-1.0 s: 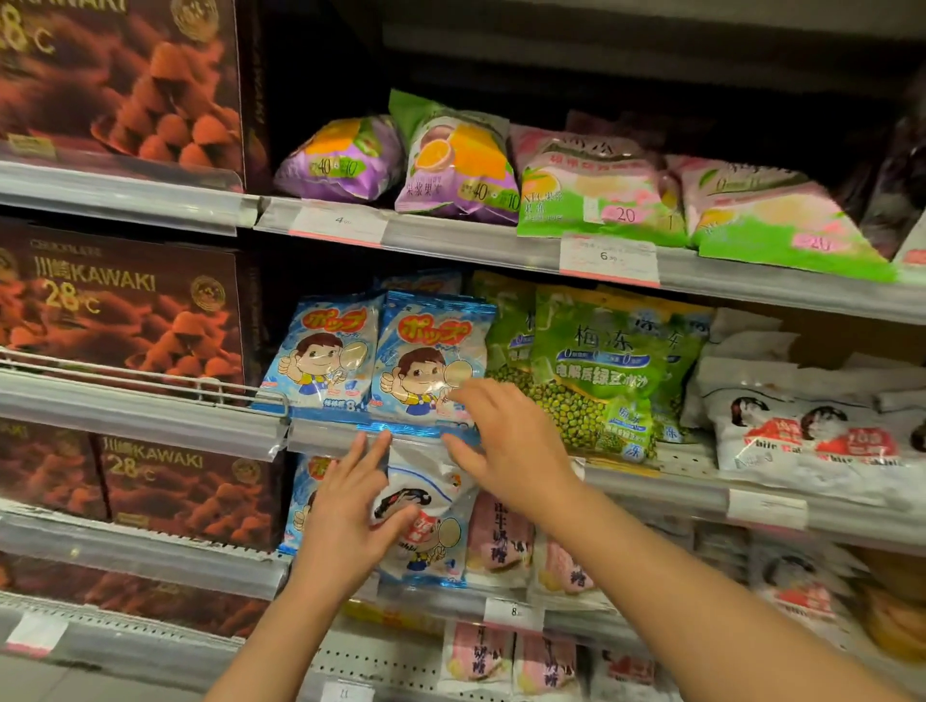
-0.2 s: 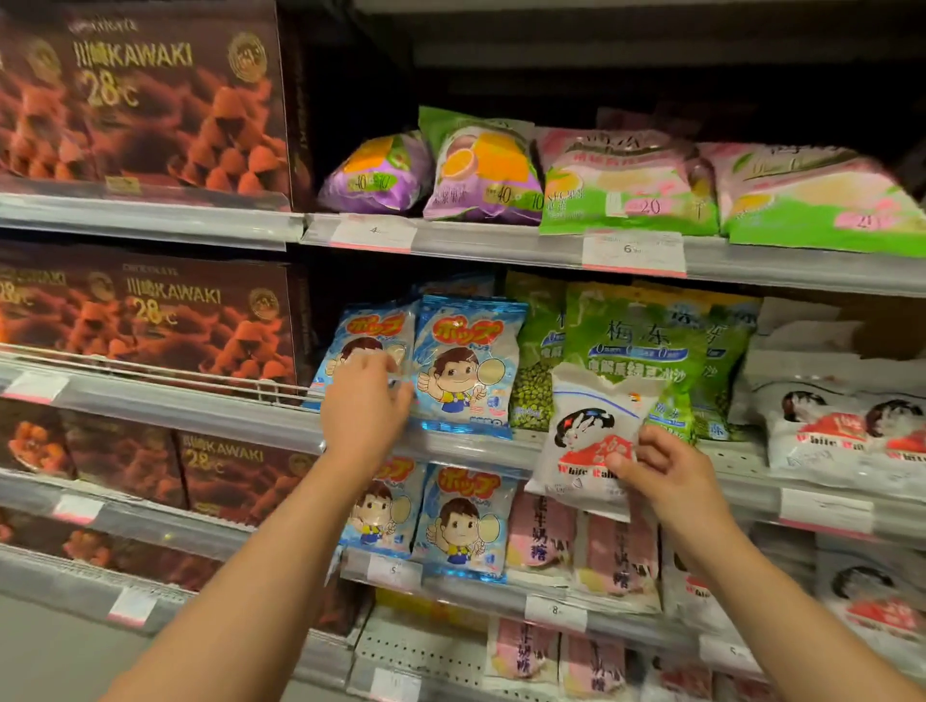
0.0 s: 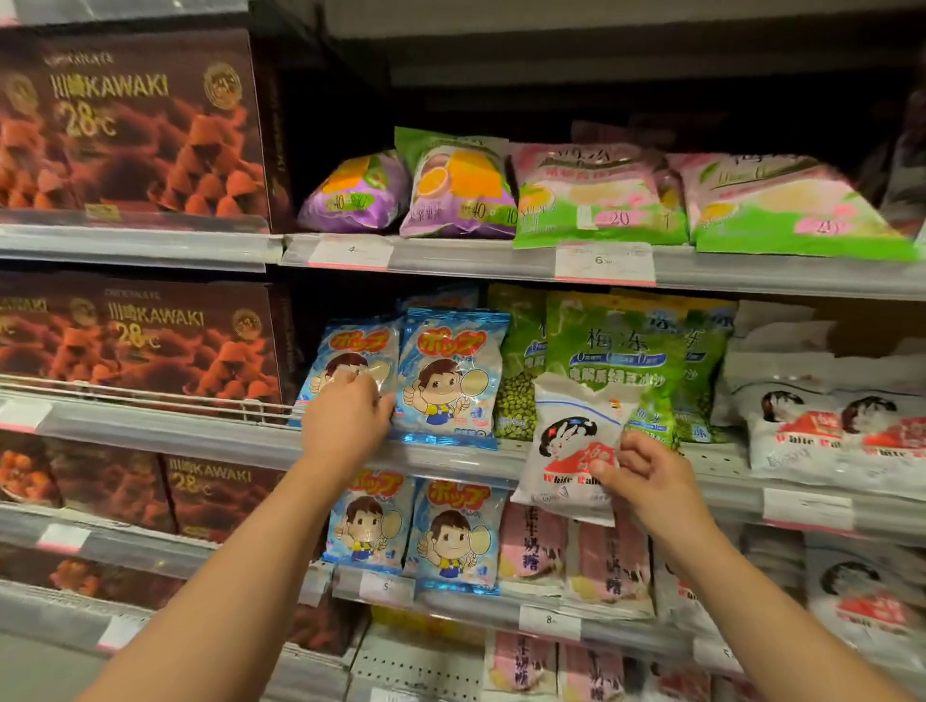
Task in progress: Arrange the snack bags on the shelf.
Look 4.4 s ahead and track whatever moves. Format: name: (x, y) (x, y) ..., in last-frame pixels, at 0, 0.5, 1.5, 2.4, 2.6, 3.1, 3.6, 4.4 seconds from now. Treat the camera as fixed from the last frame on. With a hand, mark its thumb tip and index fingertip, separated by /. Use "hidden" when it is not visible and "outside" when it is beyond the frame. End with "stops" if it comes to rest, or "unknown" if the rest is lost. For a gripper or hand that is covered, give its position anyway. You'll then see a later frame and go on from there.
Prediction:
White Rabbit candy bag: (574, 447) (576, 451) (767, 590) (786, 584) (780, 585) (789, 588) (789, 588) hidden
left hand: (391, 394)/(370, 402) (389, 404)/(367, 404) (651, 554)/(650, 480) (663, 571)/(647, 483) (663, 571)/(647, 482) (659, 572)/(647, 481) (661, 576)/(649, 482) (550, 592)/(527, 492)
right hand: (588, 468)/(596, 457) (591, 470)/(598, 456) (782, 615)/(789, 598) (814, 600)/(816, 579) (808, 591)/(807, 573) (870, 619)/(891, 615) (859, 618)/(864, 593) (690, 592)/(694, 506)

